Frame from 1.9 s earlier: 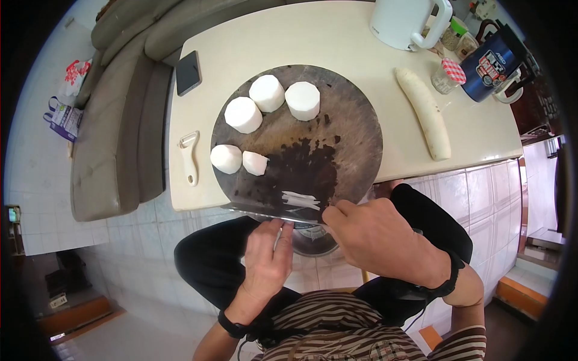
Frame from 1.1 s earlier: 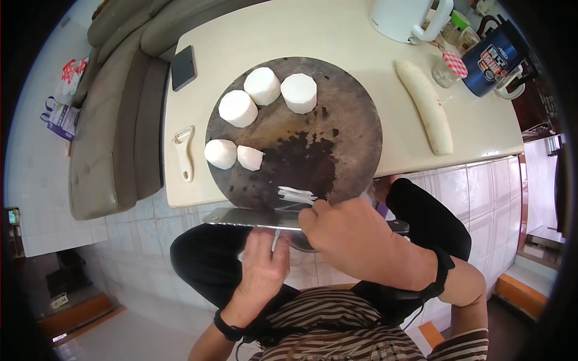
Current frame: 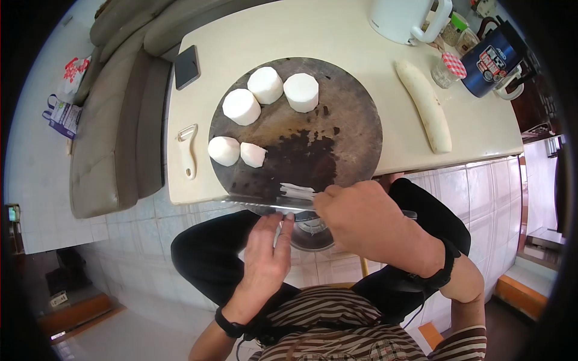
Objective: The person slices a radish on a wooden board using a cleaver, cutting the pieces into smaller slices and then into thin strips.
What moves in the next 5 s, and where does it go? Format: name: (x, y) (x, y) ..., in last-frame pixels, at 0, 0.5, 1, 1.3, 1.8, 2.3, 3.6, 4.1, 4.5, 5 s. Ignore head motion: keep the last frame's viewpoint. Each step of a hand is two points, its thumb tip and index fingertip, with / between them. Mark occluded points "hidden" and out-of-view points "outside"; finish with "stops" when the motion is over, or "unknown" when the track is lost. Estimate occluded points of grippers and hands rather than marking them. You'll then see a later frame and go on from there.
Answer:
steel cleaver with black handle: (280, 205) (279, 215) (268, 209) (274, 215) (260, 217) (274, 218) (274, 215) (273, 216) (268, 203) (274, 204)
right hand: (331, 220)/(330, 215) (341, 228)/(337, 221) (320, 227)/(317, 218) (332, 227)/(332, 219) (312, 231)/(309, 222) (333, 230)/(331, 223) (331, 229)/(331, 224) (329, 230)/(327, 222) (318, 224)/(320, 218) (332, 223)/(334, 213)

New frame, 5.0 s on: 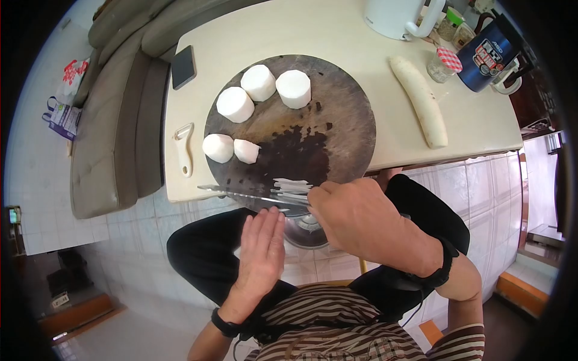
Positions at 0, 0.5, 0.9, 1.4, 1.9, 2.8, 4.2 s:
steel cleaver with black handle: (266, 199) (270, 194) (274, 202) (275, 204) (278, 204) (274, 191) (282, 204)
left hand: (275, 242)/(280, 216) (280, 230)/(280, 203) (274, 234)/(274, 208) stops
right hand: (324, 217)/(326, 208) (330, 215)/(329, 206) (324, 215)/(333, 212) (336, 215)/(334, 209) (335, 217)/(334, 210) (318, 205)/(327, 200) (342, 225)/(339, 216)

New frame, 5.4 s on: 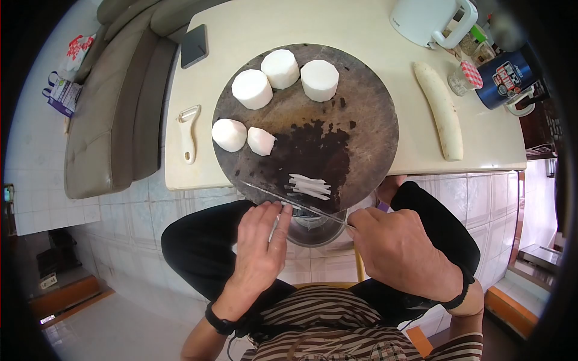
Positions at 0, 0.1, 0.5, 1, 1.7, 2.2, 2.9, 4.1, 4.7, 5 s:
steel cleaver with black handle: (302, 207) (302, 206) (300, 212) (298, 215) (297, 216) (290, 199) (327, 169) (395, 132) (412, 131) (409, 134)
left hand: (277, 235)/(288, 208) (276, 234)/(288, 208) (278, 236)/(288, 212) (280, 238)/(285, 219) (281, 238)/(284, 225) (278, 235)/(289, 210) (278, 187)/(300, 174) (316, 249)/(332, 232) (319, 245)/(338, 229) (309, 251)/(329, 239)
right hand: (366, 241)/(366, 231) (367, 242)/(366, 232) (366, 244)/(366, 234) (364, 251)/(363, 242) (365, 246)/(365, 236) (346, 230)/(346, 222) (357, 216)/(365, 234) (406, 187)/(400, 203) (421, 191)/(415, 207) (418, 194)/(411, 209)

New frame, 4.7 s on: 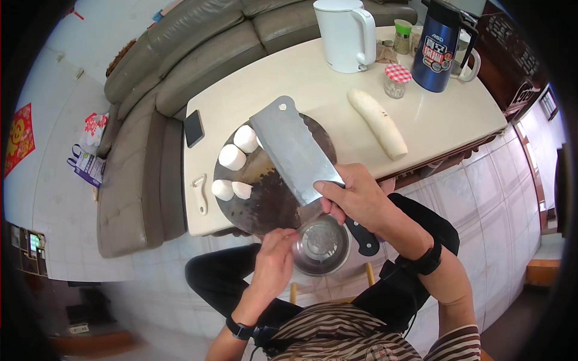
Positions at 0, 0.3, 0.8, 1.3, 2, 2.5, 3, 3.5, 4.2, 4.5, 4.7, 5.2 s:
steel cleaver with black handle: (298, 153) (299, 156) (300, 156) (313, 137) (284, 174) (270, 209) (270, 208) (275, 208) (278, 206) (276, 211) (270, 214) (274, 219)
small wedge-shaped radish chunk: (241, 190) (241, 190) (241, 190) (243, 191) (263, 213) (266, 217) (265, 224) (271, 228) (266, 221) (268, 225) (270, 221) (272, 232)
left hand: (286, 250)/(297, 236) (289, 260)/(300, 247) (293, 249)/(294, 242) (246, 201)/(229, 176) (267, 217)/(255, 207) (268, 223)/(244, 207) (267, 223)/(255, 211) (274, 234)/(267, 217) (264, 224)/(263, 207) (275, 232)/(270, 218) (265, 232)/(266, 219) (269, 247)/(268, 233)
right hand: (321, 187)/(325, 200) (321, 190)/(326, 203) (318, 189)/(325, 202) (334, 175)/(336, 184) (315, 206)/(324, 206) (314, 230)/(312, 220) (321, 232)/(310, 213) (324, 235)/(314, 213) (327, 233)/(320, 215) (327, 235)/(319, 218) (325, 233)/(320, 222) (326, 230)/(318, 212)

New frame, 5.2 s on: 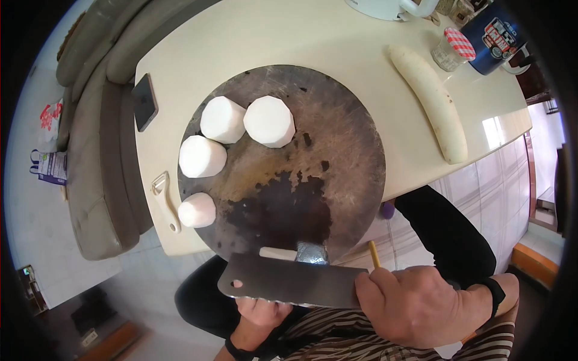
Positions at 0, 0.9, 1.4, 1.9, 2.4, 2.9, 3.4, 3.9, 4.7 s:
steel cleaver with black handle: (298, 282) (287, 259) (298, 285) (302, 286) (275, 263) (299, 282) (298, 286) (272, 268) (299, 291)
right hand: (381, 301)/(373, 279) (361, 284)/(361, 275) (381, 311)/(380, 299) (382, 315)/(382, 300) (338, 297)/(339, 285) (384, 310)/(385, 301) (374, 318)/(376, 304) (330, 299)/(333, 291) (373, 318)/(379, 311)

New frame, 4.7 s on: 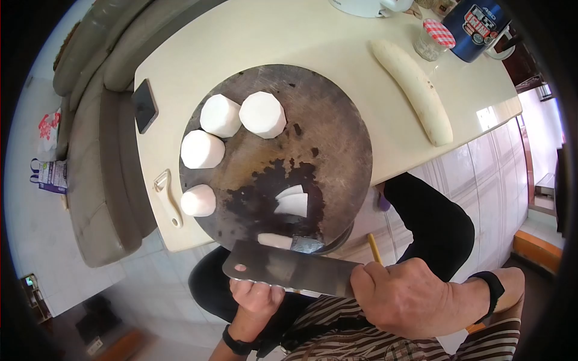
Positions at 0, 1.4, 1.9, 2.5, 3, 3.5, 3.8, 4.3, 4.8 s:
steel cleaver with black handle: (296, 270) (287, 271) (282, 267) (251, 246) (279, 261) (280, 269) (267, 256) (274, 240) (283, 271)
left hand: (272, 276)/(272, 266) (273, 273)/(275, 262) (269, 273)/(270, 266) (276, 266)/(275, 262) (274, 264)/(273, 262) (270, 269)/(270, 259) (271, 268)/(271, 264) (280, 261)/(278, 260) (272, 268)/(272, 261)
right hand: (371, 295)/(375, 286) (365, 299)/(370, 289) (354, 292)/(356, 281) (310, 282)/(309, 271) (356, 288)/(359, 281) (352, 297)/(358, 290) (336, 290)/(335, 278) (347, 270)/(342, 255) (355, 297)/(359, 291)

